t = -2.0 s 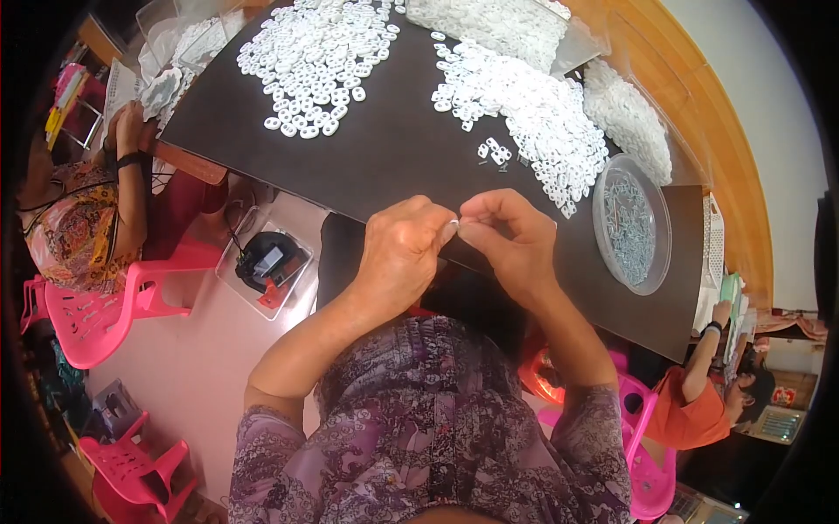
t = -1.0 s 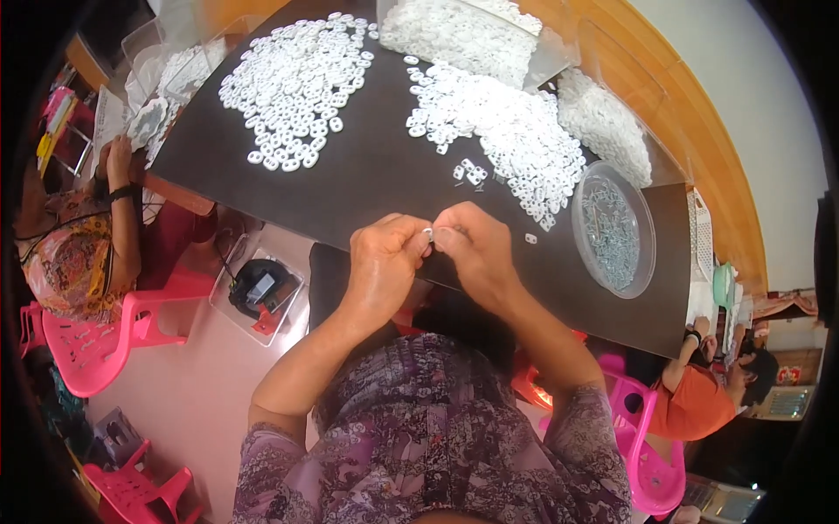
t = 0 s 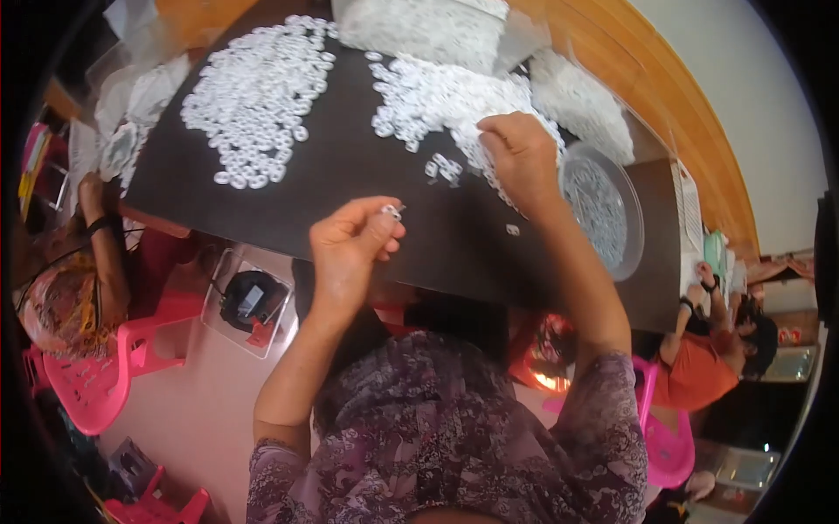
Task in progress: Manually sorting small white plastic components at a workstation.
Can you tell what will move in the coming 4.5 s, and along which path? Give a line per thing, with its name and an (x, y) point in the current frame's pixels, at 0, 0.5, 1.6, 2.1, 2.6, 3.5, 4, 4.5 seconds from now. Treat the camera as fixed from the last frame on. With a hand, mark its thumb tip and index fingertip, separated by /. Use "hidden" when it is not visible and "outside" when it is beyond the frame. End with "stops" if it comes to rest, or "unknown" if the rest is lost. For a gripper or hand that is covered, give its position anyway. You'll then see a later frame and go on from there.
small white plastic insert: (392, 211) (394, 217) (396, 208) (394, 216) (401, 223) stops
white oval plastic shell: hidden hidden (425, 194) (423, 209) (427, 213) (413, 216) stops
left hand: (391, 214)/(399, 206) (392, 217)/(398, 210) (394, 208)/(403, 201) (393, 217)/(399, 209) (399, 225)/(404, 217) (401, 230)/(406, 221) (405, 228)/(408, 215) (410, 228)/(413, 209)
right hand: (488, 138)/(488, 130) (462, 165)/(454, 152) (431, 194)/(418, 183) (430, 215)/(416, 198) (431, 204)/(419, 203) (424, 216)/(407, 206) (422, 221)/(406, 207) (423, 225)/(417, 215)

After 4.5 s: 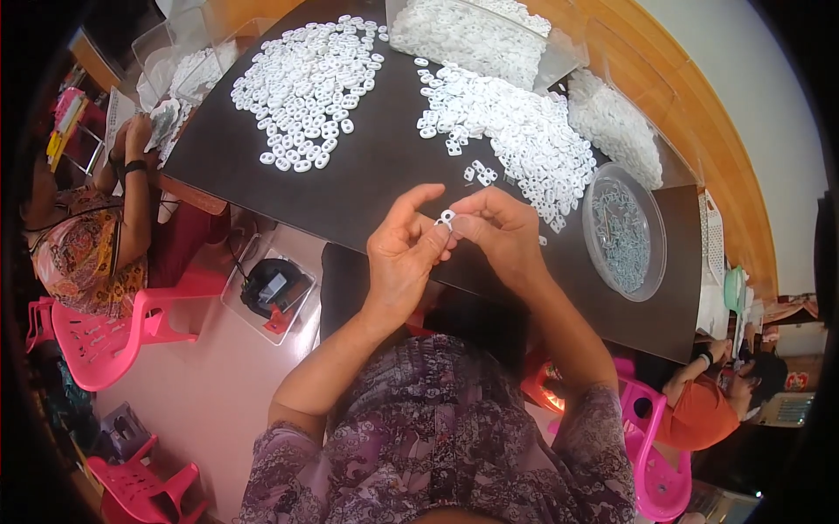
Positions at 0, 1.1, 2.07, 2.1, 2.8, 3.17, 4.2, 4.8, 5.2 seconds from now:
white oval plastic shell: (448, 216) (448, 223) (452, 228) (451, 228) (449, 230) (460, 235) (693, 98) hidden hidden
small white plastic insert: hidden hidden hidden hidden hidden hidden hidden (468, 183) (479, 214)
left hand: (446, 224)/(451, 206) (439, 225)/(442, 205) (441, 230)/(443, 214) (442, 231)/(443, 214) (432, 227)/(438, 219) (448, 232)/(450, 220) (467, 175)/(459, 171) (467, 177)/(465, 178) (475, 211)/(473, 205)
right hand: (459, 223)/(454, 214) (451, 242)/(451, 209) (449, 240)/(458, 221) (449, 241)/(458, 223) (445, 240)/(459, 220) (453, 238)/(465, 224) (699, 98)/(700, 99) (536, 183)/(532, 173) (488, 216)/(482, 217)

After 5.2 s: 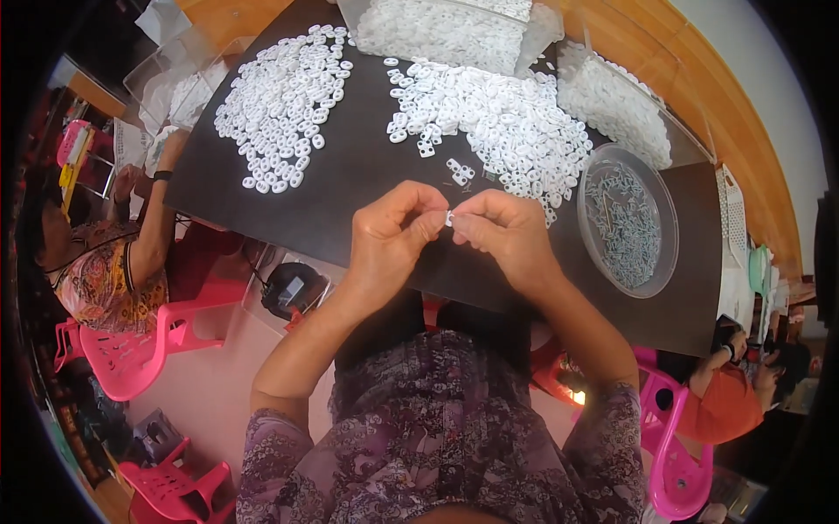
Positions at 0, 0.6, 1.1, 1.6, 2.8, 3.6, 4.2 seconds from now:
small white plastic insert: (448, 219) (401, 222) (401, 224) (406, 219) (414, 229) (414, 235) (410, 228)
tiny metal spring: hidden hidden hidden (429, 210) (426, 232) (421, 229) (418, 227)
left hand: (442, 217)/(440, 210) (401, 224)/(405, 222) (396, 221)/(403, 219) (405, 218)/(412, 217) (416, 231)/(421, 231) (414, 238)/(417, 239) (413, 230)/(419, 230)
right hand: (457, 220)/(455, 221) (475, 192)/(471, 183) (455, 178)/(457, 177) (438, 216)/(441, 205) (432, 233)/(433, 219) (427, 237)/(427, 224) (426, 227)/(426, 217)

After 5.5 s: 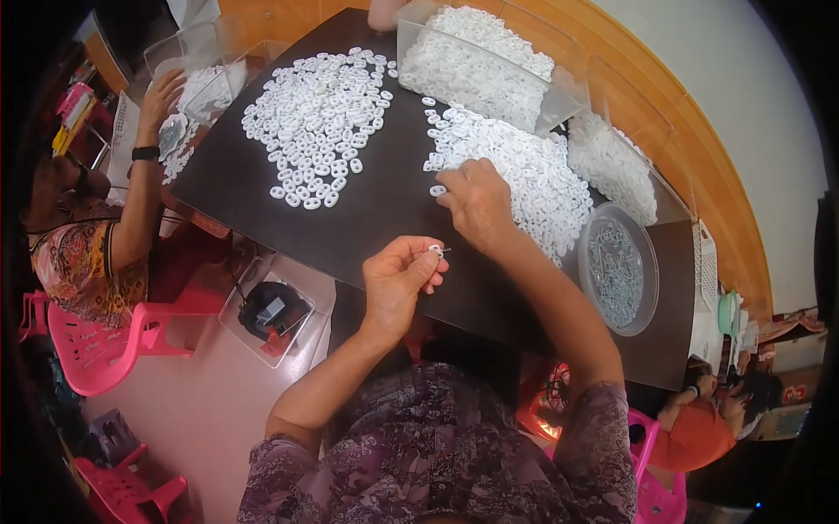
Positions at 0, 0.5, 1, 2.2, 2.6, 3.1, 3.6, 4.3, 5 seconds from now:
small white plastic insert: (437, 250) (436, 250) (439, 252) (438, 251) (441, 253) (443, 260) (442, 266) (438, 269) hidden
white oval plastic shell: hidden (452, 209) (457, 239) (446, 247) (446, 249) (447, 254) (446, 260) (439, 263) (439, 273)
left hand: (435, 251)/(441, 247) (434, 250)/(439, 244) (440, 253)/(443, 243) (439, 253)/(444, 236) (436, 251)/(445, 239) (437, 260)/(443, 244) (433, 267)/(439, 247) (427, 264)/(430, 251) (429, 272)/(431, 260)
right hand: (450, 197)/(450, 193) (459, 213)/(453, 201) (466, 239)/(459, 229) (456, 262)/(452, 242) (452, 262)/(453, 241) (452, 264)/(453, 242) (447, 273)/(451, 251) (434, 279)/(446, 257) (441, 279)/(444, 263)

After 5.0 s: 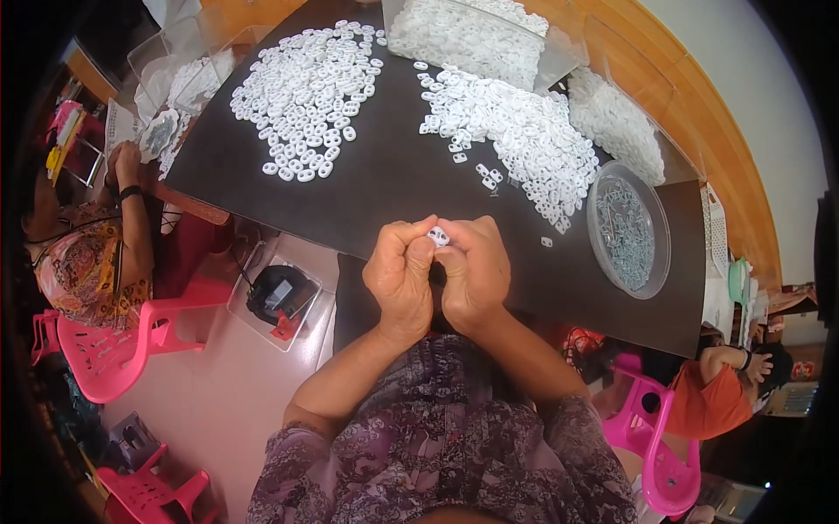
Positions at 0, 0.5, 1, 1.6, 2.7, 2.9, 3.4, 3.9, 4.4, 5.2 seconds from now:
white oval plastic shell: (439, 236) (526, 189) hidden hidden hidden hidden hidden hidden hidden hidden
small white plastic insert: hidden hidden hidden hidden (434, 212) (433, 214) (432, 220) (434, 232) (438, 237) (433, 221)
left hand: (429, 236)/(430, 223) (422, 205)/(425, 189) (447, 168)/(454, 167) (452, 180)/(452, 176) (440, 212)/(438, 202) (437, 215)/(436, 203) (437, 221)/(440, 215) (434, 230)/(441, 223) (437, 237)/(440, 230) (430, 220)/(438, 215)
right hand: (443, 243)/(444, 225) (545, 191)/(544, 186) (659, 93)/(659, 87) (534, 176)/(534, 170) (483, 199)/(487, 199) (478, 212)/(482, 209) (457, 229)/(457, 221) (450, 236)/(451, 224) (449, 236)/(449, 223) (447, 219)/(446, 219)

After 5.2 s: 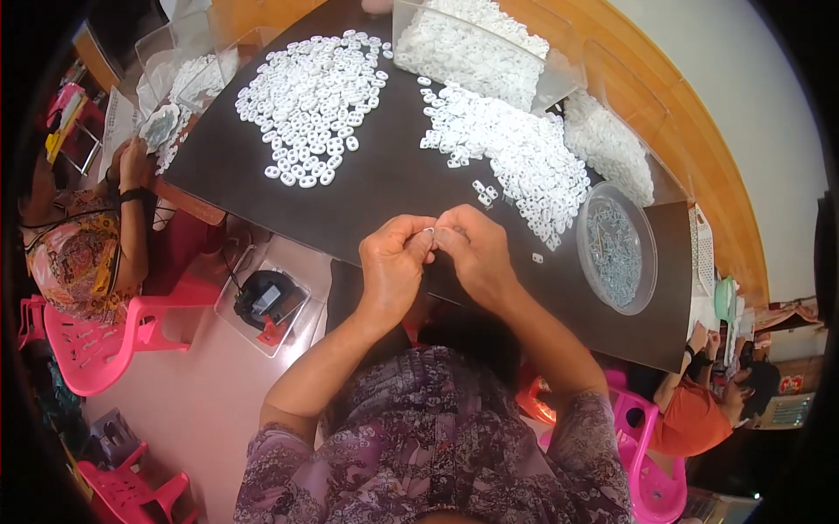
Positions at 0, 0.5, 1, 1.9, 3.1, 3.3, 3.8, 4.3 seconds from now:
small white plastic insert: (430, 233) (427, 217) (423, 217) (422, 225) (425, 231) stops
white oval plastic shell: hidden hidden (446, 169) (445, 214) (436, 219) (434, 220) stops
left hand: (427, 232)/(435, 228) (424, 216)/(429, 209) (421, 216)/(426, 209) (418, 224)/(424, 215) (422, 228)/(426, 222) (422, 229)/(426, 222) (422, 230)/(426, 221) (424, 229)/(427, 211)
right hand: (444, 232)/(443, 232) (459, 145)/(455, 137) (451, 170)/(450, 162) (451, 212)/(449, 206) (445, 218)/(437, 210) (442, 219)/(434, 210) stops

